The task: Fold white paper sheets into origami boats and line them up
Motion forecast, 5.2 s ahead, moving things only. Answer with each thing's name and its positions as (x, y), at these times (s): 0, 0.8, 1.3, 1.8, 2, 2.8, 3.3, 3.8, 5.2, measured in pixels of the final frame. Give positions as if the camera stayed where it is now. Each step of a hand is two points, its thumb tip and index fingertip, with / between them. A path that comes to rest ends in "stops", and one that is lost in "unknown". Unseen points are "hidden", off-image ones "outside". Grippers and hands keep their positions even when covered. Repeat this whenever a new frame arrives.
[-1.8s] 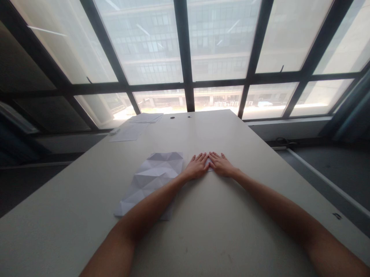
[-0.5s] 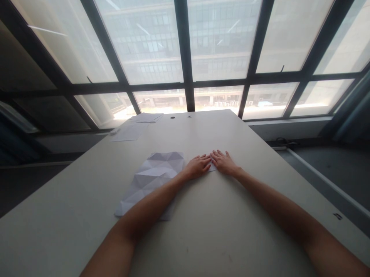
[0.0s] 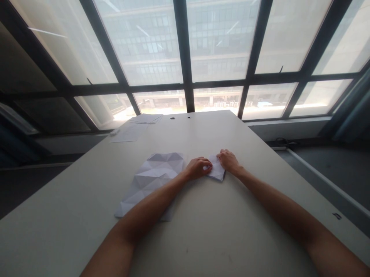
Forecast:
left hand: (211, 168)/(214, 168) (214, 172)/(212, 156) stops
right hand: (220, 157)/(218, 159) (211, 165)/(203, 156) (211, 164)/(203, 154) (209, 163)/(207, 154) (209, 162)/(209, 154) (210, 161)/(209, 153) (210, 162)/(210, 154) (220, 157)/(220, 151) (215, 159)/(212, 148)

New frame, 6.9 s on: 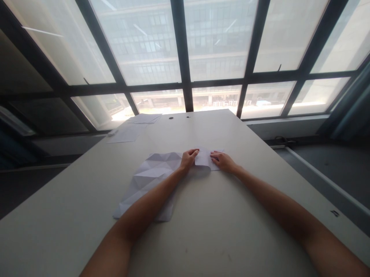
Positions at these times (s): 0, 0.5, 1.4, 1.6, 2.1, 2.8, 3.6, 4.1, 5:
left hand: (198, 151)/(200, 150) (198, 161)/(201, 157) (208, 165)/(208, 156) (208, 165)/(208, 156) (208, 165)/(209, 157) (209, 166)/(211, 158) (207, 164)/(209, 159) (202, 161)/(206, 156) (210, 165)/(207, 154)
right hand: (212, 159)/(209, 158) (211, 160)/(210, 154) (209, 161)/(208, 153) (213, 158)/(213, 151) (217, 156)/(218, 149) (210, 161)/(208, 155) (219, 153)/(217, 143) (209, 160)/(208, 163) (209, 164)/(204, 155)

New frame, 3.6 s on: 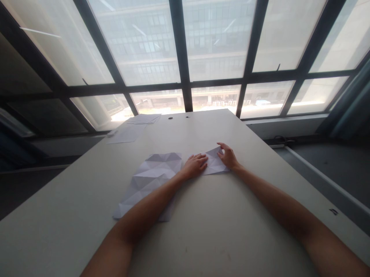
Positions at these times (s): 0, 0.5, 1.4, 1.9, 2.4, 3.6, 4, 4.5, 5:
right hand: (218, 152)/(216, 143) (208, 160)/(208, 163) (208, 164)/(204, 155) (209, 162)/(207, 153) (215, 159)/(213, 152) (212, 164)/(208, 155) (211, 164)/(205, 157) (211, 163)/(206, 156) (215, 162)/(209, 158)

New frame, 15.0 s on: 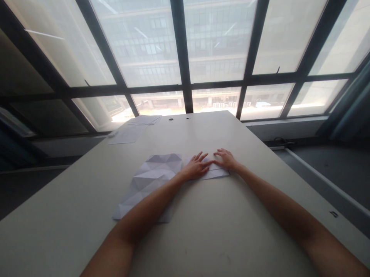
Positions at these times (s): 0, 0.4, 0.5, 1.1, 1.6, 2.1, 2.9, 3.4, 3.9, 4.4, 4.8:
left hand: (209, 168)/(214, 162) (207, 165)/(204, 156) (206, 164)/(203, 155) (206, 164)/(206, 157) (199, 161)/(199, 155) (196, 159)/(194, 151) (203, 163)/(208, 153) (208, 167)/(213, 163) (207, 169)/(213, 165) (208, 168)/(213, 167) (207, 164)/(209, 169)
right hand: (213, 161)/(214, 154) (214, 161)/(214, 155) (214, 161)/(213, 155) (211, 166)/(203, 163) (211, 164)/(206, 159) (214, 161)/(209, 158) (215, 160)/(210, 157) (216, 160)/(210, 157) (216, 160)/(210, 157) (216, 161)/(209, 158) (214, 161)/(211, 163)

